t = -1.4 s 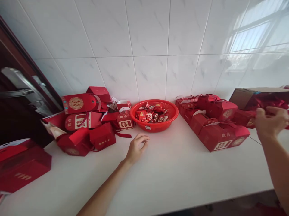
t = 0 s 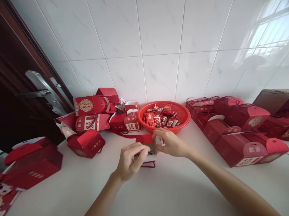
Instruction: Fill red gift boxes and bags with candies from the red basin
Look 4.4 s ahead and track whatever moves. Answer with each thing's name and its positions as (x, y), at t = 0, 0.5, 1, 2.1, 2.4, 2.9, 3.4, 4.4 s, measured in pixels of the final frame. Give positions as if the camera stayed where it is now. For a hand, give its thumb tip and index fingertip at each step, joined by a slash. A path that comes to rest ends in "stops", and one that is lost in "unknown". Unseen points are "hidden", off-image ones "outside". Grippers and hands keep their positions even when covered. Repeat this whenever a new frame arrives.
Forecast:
small red gift box with cord handles and white interior: (145, 149) (149, 151) (151, 150) (151, 153) stops
left hand: (145, 150)/(150, 154) (142, 155)/(152, 144) (144, 155)/(148, 144) (146, 149)/(148, 141) (146, 148)/(149, 142) (147, 149)/(150, 143) (147, 149)/(150, 143) (143, 139)/(146, 137)
right hand: (158, 147)/(154, 144) (160, 148)/(156, 154) (160, 153)/(152, 133) (166, 124)/(166, 119) (167, 114)/(166, 109) unknown

